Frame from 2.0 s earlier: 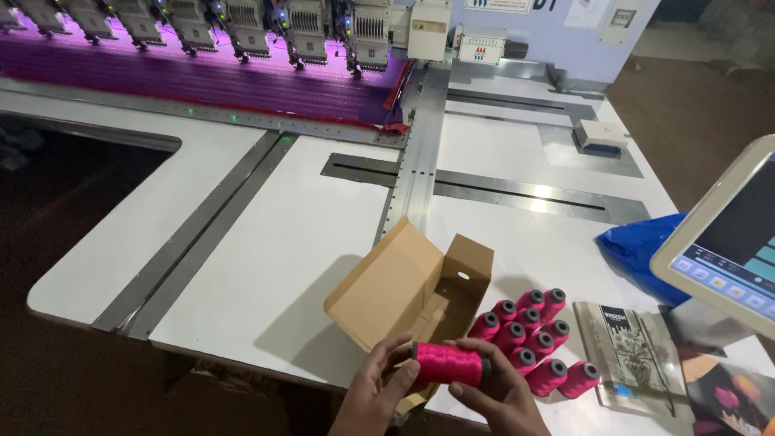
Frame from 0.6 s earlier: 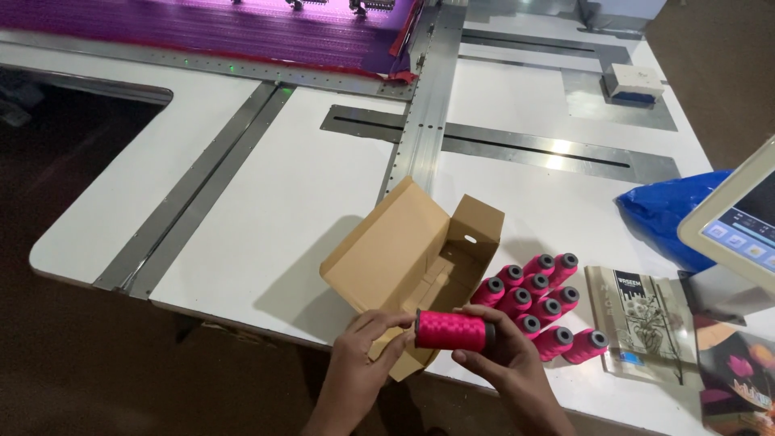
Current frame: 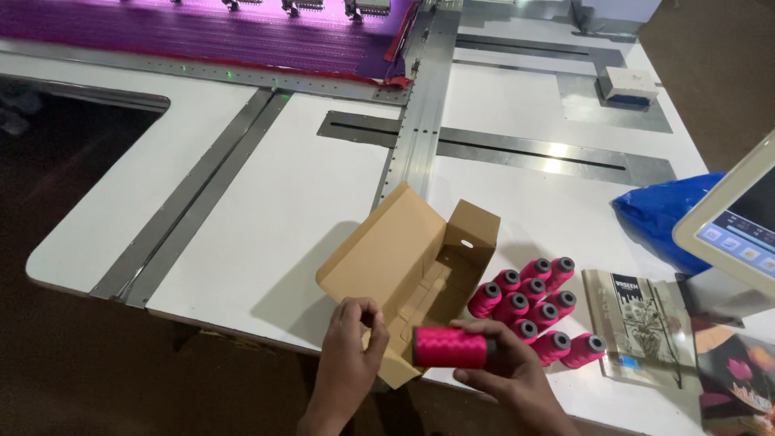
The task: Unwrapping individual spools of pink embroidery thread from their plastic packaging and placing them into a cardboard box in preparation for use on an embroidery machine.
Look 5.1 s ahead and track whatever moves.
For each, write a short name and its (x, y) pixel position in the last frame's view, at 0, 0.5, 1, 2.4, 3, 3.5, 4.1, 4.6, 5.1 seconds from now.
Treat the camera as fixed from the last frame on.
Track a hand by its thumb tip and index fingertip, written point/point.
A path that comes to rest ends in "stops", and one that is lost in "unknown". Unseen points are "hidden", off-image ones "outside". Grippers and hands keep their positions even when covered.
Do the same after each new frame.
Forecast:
pink thread spool: (452, 348) (451, 302) (388, 330) (369, 336) stops
pink thread spool: (522, 332) (522, 332) (522, 332) (487, 326) (441, 309) (438, 313) (437, 323) (437, 336) (445, 342)
left hand: (381, 320)/(381, 320) (377, 342)/(375, 347) (377, 372)/(363, 344) (393, 322)/(392, 323) (411, 320)/(418, 308) (406, 319)/(410, 312) (424, 330)/(419, 304) (420, 323)/(418, 325) (424, 327)/(427, 337)
right hand: (458, 376)/(464, 330) (478, 330)/(489, 302) (412, 351)/(425, 330) (497, 328)/(517, 325) (458, 333)/(465, 295) (443, 337)/(447, 295) (438, 341)/(445, 300) (452, 324)/(439, 296) (459, 317)/(430, 316)

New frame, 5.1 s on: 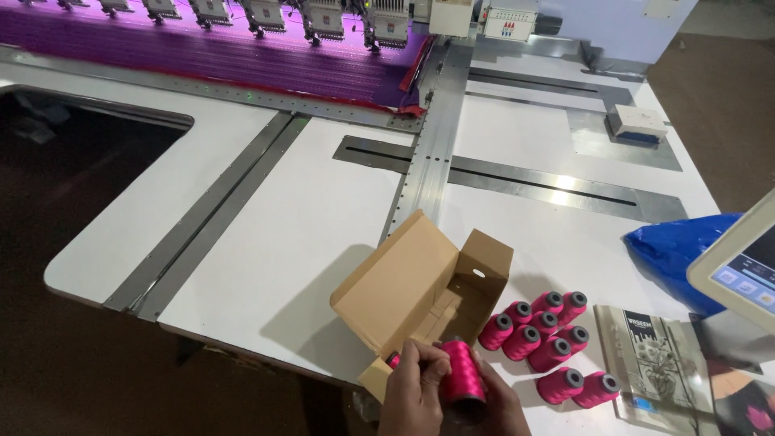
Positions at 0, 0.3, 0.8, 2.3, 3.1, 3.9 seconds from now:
pink thread spool: (460, 374) (489, 366) (485, 361) (487, 371) (436, 338) (425, 363)
left hand: (439, 357)/(441, 367) (445, 363)/(446, 377) (468, 396)/(465, 367) (402, 344)/(404, 353) (397, 390)/(384, 361) (395, 365)/(384, 350)
right hand: (474, 349)/(443, 345) (506, 342)/(461, 327) (501, 337)/(462, 332) (491, 343)/(458, 330) (422, 333)/(426, 306) (491, 324)/(493, 325)

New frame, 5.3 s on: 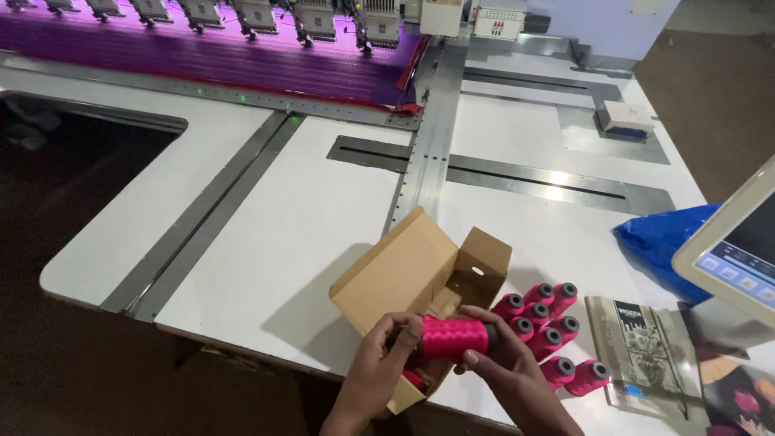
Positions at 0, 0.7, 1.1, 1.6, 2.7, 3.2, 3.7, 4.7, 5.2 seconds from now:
pink thread spool: (457, 338) (460, 330) (456, 334) (450, 343) (447, 351) (452, 344) (463, 325) (471, 336) (457, 307)
left hand: (418, 324)/(428, 323) (422, 333)/(430, 322) (415, 330)/(418, 313) (405, 336)/(406, 333) (411, 351)/(411, 340) (406, 353)/(402, 349) (425, 350)/(424, 329) (408, 334)/(400, 328) (397, 354)/(384, 342)
right hand: (464, 356)/(459, 313) (460, 348)/(458, 313) (454, 362)/(460, 317) (449, 372)/(450, 335) (444, 378)/(439, 332) (446, 369)/(446, 326) (466, 332)/(466, 325) (468, 359)/(473, 324) (452, 329)/(463, 308)

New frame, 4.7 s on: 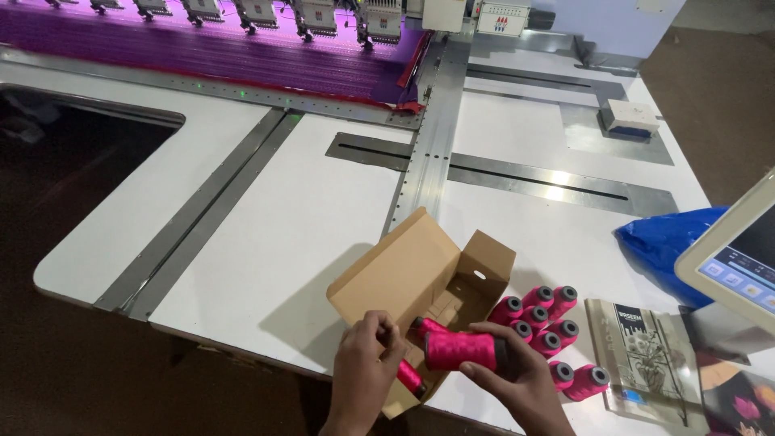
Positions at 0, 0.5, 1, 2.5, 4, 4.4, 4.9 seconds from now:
pink thread spool: (464, 351) (450, 318) (408, 343) (458, 376) stops
pink thread spool: (518, 332) (518, 332) (518, 332) (501, 330) (467, 368) (465, 375) (469, 377)
left hand: (403, 340)/(395, 334) (392, 359)/(380, 346) (388, 372)/(380, 354) (438, 335)/(439, 332) (434, 370)/(437, 344) (434, 360)/(432, 356) (438, 369)/(434, 371)
right hand: (463, 367)/(469, 331) (448, 335)/(459, 313) (423, 358)/(437, 345) (508, 344)/(520, 317) (455, 392)/(466, 348) (456, 393)/(465, 349) (466, 387)/(474, 343)

